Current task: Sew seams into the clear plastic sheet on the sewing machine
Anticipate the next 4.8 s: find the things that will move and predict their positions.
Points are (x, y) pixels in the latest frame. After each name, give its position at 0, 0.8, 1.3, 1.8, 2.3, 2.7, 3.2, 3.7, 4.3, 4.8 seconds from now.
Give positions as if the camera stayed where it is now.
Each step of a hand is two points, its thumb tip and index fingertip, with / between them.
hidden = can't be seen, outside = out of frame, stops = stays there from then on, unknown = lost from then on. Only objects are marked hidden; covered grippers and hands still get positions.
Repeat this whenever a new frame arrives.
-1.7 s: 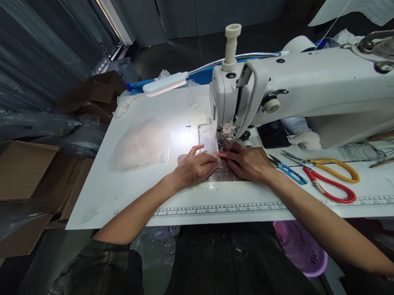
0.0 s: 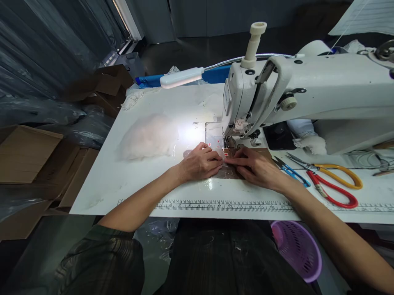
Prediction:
left hand: (221, 167)/(222, 168) (221, 160)/(222, 156) (223, 163)/(224, 155) (223, 162)/(223, 153) (223, 155)/(224, 146) (223, 154)/(223, 146) (224, 155)/(225, 147) (225, 156)/(225, 148) (224, 156)/(225, 147) (222, 163)/(225, 160)

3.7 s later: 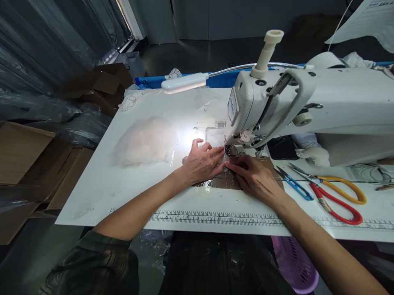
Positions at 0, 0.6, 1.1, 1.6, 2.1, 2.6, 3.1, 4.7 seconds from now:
clear plastic sheet: (218, 161) (218, 160) (218, 158) (218, 158) (218, 158) (217, 157) (217, 155) (215, 147)
left hand: (226, 165)/(226, 155) (225, 165)/(227, 155) (223, 172)/(226, 169) (224, 172)/(225, 171) (224, 175)/(225, 174) (222, 178)/(224, 174) (221, 175)/(226, 167) (226, 172)/(224, 153)

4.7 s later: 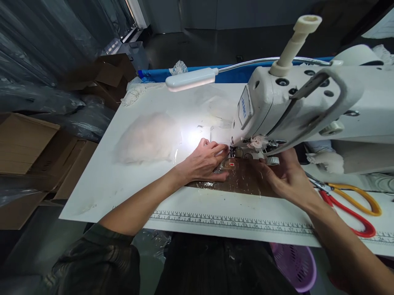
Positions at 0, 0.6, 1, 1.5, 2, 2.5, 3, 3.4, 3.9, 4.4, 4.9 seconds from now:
clear plastic sheet: (220, 147) (220, 140) (221, 136) (221, 128) (221, 122) hidden hidden hidden hidden hidden hidden
clear plastic sheet: hidden hidden hidden hidden hidden (146, 146) (145, 147) (219, 183) (227, 179) (220, 175) (228, 178)
left hand: (230, 175)/(229, 154) (228, 170)/(233, 148) (226, 147)/(229, 151) (223, 137)/(225, 131) (229, 132)/(233, 125) (170, 139)/(173, 132) (162, 143)/(164, 147) (226, 210)/(222, 211) (217, 169)/(216, 168) (194, 156)/(188, 150) (230, 167)/(222, 163)

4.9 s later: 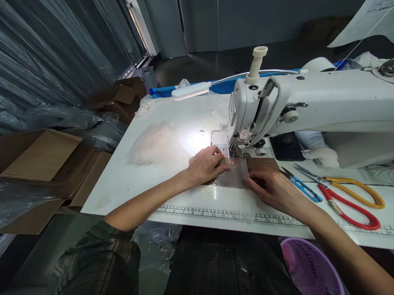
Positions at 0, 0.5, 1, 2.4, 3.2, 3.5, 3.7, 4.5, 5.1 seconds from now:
clear plastic sheet: (227, 174) (234, 219) (213, 168) (211, 164) (215, 162) (216, 161) (216, 160) (217, 164) (219, 164)
left hand: (228, 164)/(222, 161) (245, 200)/(244, 198) (200, 157)/(204, 148) (223, 152)/(223, 151) (222, 175)/(222, 173) (223, 172)/(223, 170) (222, 169)/(223, 168) (223, 177)/(226, 175) (224, 176)/(227, 174)
right hand: (247, 181)/(248, 185) (245, 193)/(223, 174) (240, 166)/(235, 158) (229, 171)/(230, 170) (237, 165)/(227, 160) (243, 168)/(232, 164) (240, 181)/(227, 176) (238, 170)/(227, 160) (240, 170)/(229, 163)

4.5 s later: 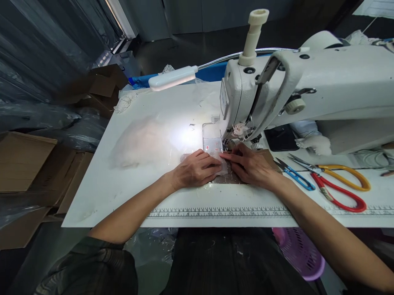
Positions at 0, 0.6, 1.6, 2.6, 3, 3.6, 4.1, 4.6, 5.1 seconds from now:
left hand: (218, 174)/(221, 172) (219, 173)/(222, 170) (219, 173)/(221, 171) (219, 172)/(219, 162) (221, 174)/(223, 157) (224, 168)/(221, 158) (222, 158)/(222, 148) stops
right hand: (232, 165)/(221, 156) (235, 165)/(223, 158) (237, 171)/(223, 169) (239, 173)/(224, 171) (238, 173)/(223, 170) (238, 172)/(224, 170) (237, 167)/(223, 160) stops

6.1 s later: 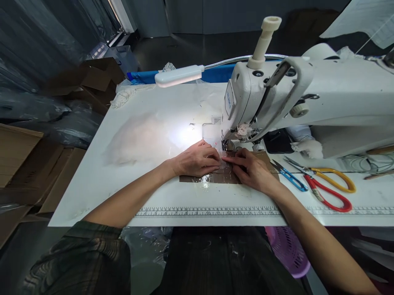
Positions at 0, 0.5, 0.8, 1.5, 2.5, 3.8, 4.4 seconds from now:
left hand: (218, 169)/(219, 169) (217, 167)/(218, 168) (218, 167)/(219, 168) (216, 172)/(220, 167) (219, 158)/(223, 160) (219, 161)/(221, 162) (219, 161)/(220, 162)

